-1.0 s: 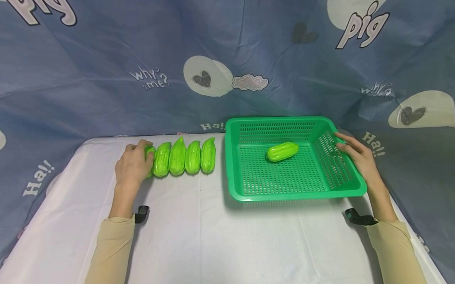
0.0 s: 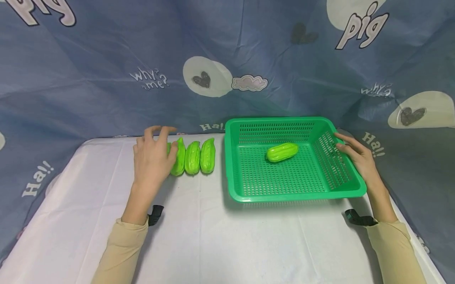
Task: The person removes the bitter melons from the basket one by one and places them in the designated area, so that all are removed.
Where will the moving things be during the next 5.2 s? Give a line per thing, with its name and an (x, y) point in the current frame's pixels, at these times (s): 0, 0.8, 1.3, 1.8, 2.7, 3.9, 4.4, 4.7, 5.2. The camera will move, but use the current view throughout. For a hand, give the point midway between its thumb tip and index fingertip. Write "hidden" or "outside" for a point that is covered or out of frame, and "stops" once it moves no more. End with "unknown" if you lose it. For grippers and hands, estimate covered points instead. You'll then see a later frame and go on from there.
left hand: (171, 137) (237, 148) (264, 161) (272, 167) (272, 164) (271, 169) (266, 168) (267, 169) (271, 173)

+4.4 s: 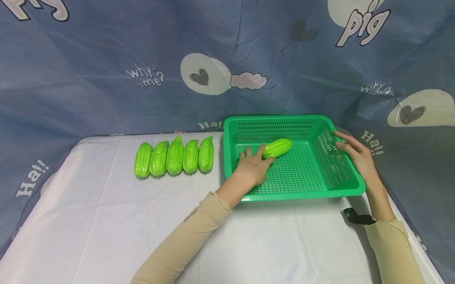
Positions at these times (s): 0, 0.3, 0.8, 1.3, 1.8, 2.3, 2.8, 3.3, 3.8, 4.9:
green bitter melon: (277, 148) (277, 150) (275, 152) (269, 158) (269, 160) (264, 160) (259, 148) (226, 132) (166, 128) (125, 160)
left hand: (265, 166) (266, 168) (270, 172) (266, 167) (269, 168) (268, 168) (263, 153) (229, 133) (170, 124) (126, 151)

